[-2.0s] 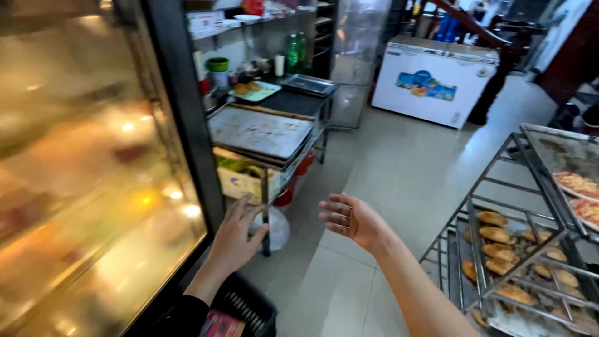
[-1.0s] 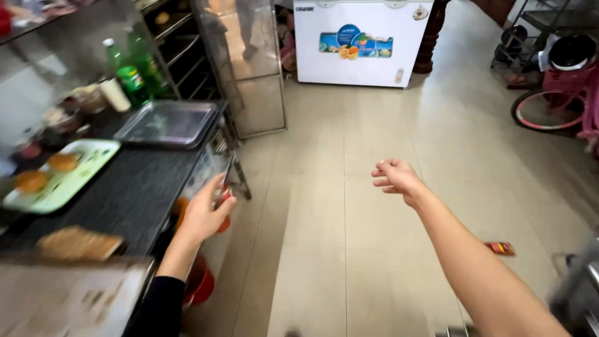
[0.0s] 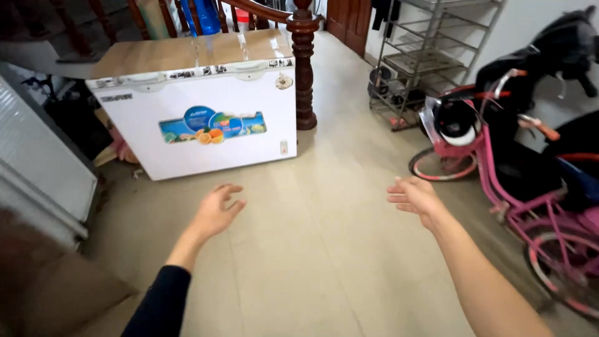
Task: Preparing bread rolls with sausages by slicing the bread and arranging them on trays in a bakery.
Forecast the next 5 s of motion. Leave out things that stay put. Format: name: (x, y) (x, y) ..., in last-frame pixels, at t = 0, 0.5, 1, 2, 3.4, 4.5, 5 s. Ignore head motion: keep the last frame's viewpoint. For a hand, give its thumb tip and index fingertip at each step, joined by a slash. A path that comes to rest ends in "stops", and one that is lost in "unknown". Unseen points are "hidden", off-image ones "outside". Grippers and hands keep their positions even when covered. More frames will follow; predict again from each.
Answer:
left hand: (244, 203)/(240, 189) (258, 121)/(255, 117) (302, 77)/(300, 75) (322, 23)/(319, 25) outside outside outside
right hand: (400, 181)/(397, 185) (369, 111)/(367, 125) (383, 66)/(382, 76) (359, 13)/(360, 20) outside outside outside

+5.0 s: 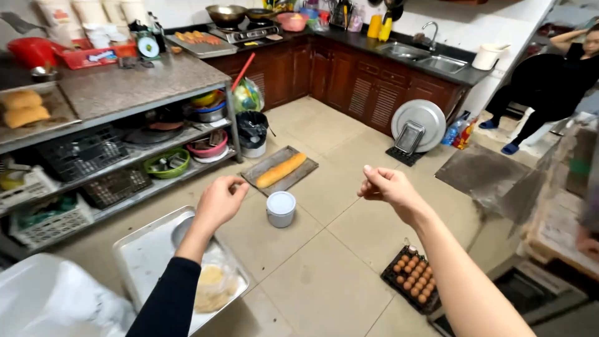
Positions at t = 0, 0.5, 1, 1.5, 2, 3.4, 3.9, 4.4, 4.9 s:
left hand: (246, 185)/(241, 183) (282, 122)/(277, 123) (316, 74)/(310, 77) (296, 48)/(294, 51) (264, 26)/(262, 31) (190, 23)/(189, 29) (194, 38)/(182, 36) (195, 42)/(187, 43) (194, 40)/(184, 38)
right hand: (368, 168)/(368, 185) (381, 106)/(380, 115) (389, 66)/(389, 72) (369, 44)/(370, 51) (325, 14)/(324, 19) (208, 12)/(205, 14) (207, 25)/(203, 26) (208, 25)/(205, 28) (211, 26)/(210, 31)

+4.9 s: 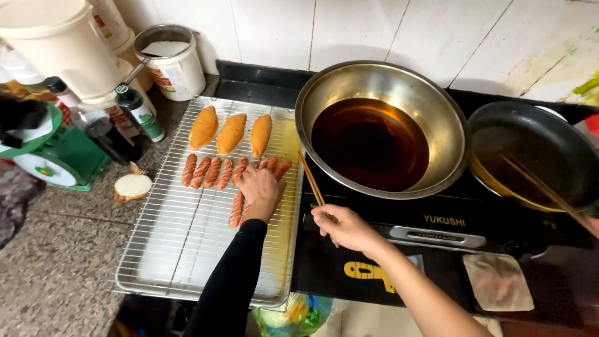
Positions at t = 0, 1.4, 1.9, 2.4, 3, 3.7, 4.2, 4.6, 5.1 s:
metal baking tray with wire rack of rolls and sausages: (220, 197) (220, 197) (220, 197) (220, 197) (220, 197) (220, 197) (220, 197) (220, 197) (121, 85)
pair of scored fried sausages: (276, 169) outside outside (526, 244) outside hidden hidden hidden hidden
left hand: (284, 184)/(264, 168) outside (580, 323)/(563, 304) (505, 251)/(493, 230) (586, 313)/(575, 275) (126, 231)/(103, 210) (43, 217)/(49, 212) (75, 182)/(87, 187) (116, 153)/(129, 162)
right hand: (317, 216)/(313, 214) outside outside outside (558, 280)/(522, 264) (222, 202)/(214, 191) (166, 145)/(162, 147) (144, 114)/(140, 119) (164, 99)/(162, 103)

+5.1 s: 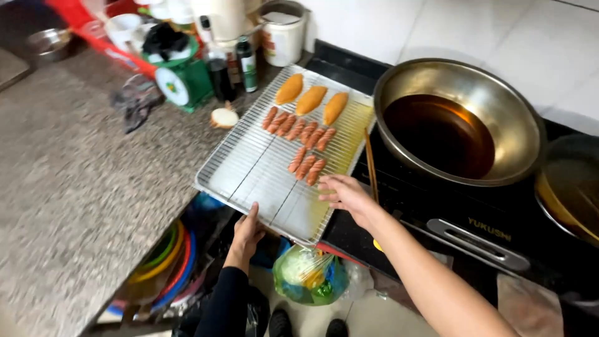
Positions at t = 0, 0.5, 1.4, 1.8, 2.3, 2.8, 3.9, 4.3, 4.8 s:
metal baking tray with wire rack of rolls and sausages: (285, 153) (297, 150) (285, 194) (281, 208) (256, 290) outside hidden hidden hidden
left hand: (257, 205)/(260, 212) (252, 197)/(254, 202) (215, 240)/(216, 238) (206, 254)/(209, 248) (162, 324)/(172, 307) outside unknown
right hand: (328, 181)/(321, 181) (346, 192)/(345, 196) (357, 192)/(332, 196) (357, 195)/(333, 200) (338, 211)/(310, 217) (229, 261)/(203, 261) unknown

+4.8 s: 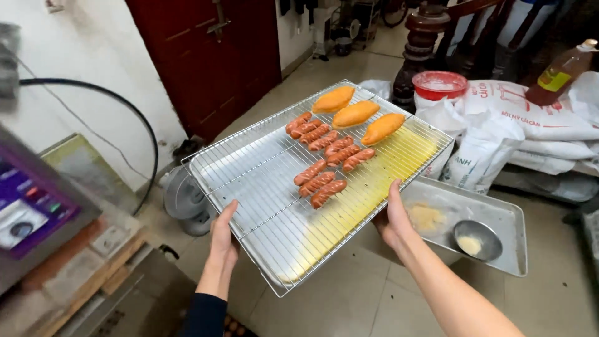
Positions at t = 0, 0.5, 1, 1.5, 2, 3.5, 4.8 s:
metal baking tray with wire rack of rolls and sausages: (318, 178) (315, 111) (312, 71) (329, 44) (351, 20) (375, 0) (434, 1)
left hand: (232, 203)/(239, 198) (260, 123)/(263, 128) (267, 79)/(268, 86) (287, 45)/(291, 52) (316, 17)/(321, 23) outside/(354, 2) outside/(414, 3)
right hand: (397, 180)/(374, 181) (370, 109)/(356, 115) (358, 68)/(347, 74) (365, 46)/(359, 52) (382, 23)/(377, 29) (404, 1)/(401, 5) (453, 5)/(451, 11)

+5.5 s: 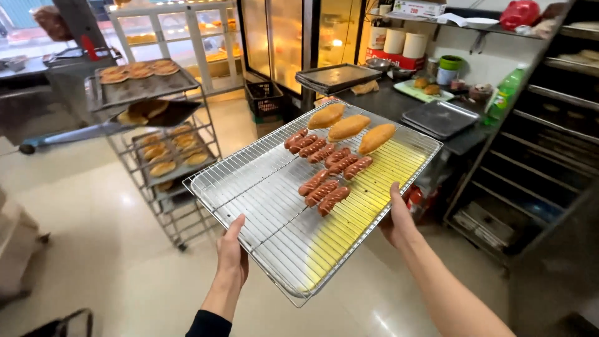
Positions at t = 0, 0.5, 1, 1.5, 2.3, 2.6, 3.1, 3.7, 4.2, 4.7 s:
metal baking tray with wire rack of rolls and sausages: (315, 192) (280, 148) (265, 124) (266, 125) (276, 124) (275, 123) (279, 117) (267, 90) stops
left hand: (239, 217)/(246, 214) (207, 138)/(213, 141) (209, 96)/(212, 100) (217, 94)/(219, 99) (228, 90)/(230, 96) (228, 89)/(231, 99) (225, 86)/(226, 91) (276, 67)/(277, 67) (318, 101)/(320, 103) (320, 115)/(317, 116)
right hand: (394, 183)/(375, 185) (317, 114)/(308, 122) (290, 82)/(285, 91) (287, 82)/(282, 91) (289, 85)/(285, 93) (290, 82)/(285, 90) (296, 81)/(293, 91) (317, 73)/(318, 78) (356, 112)/(359, 118) (356, 123)/(358, 132)

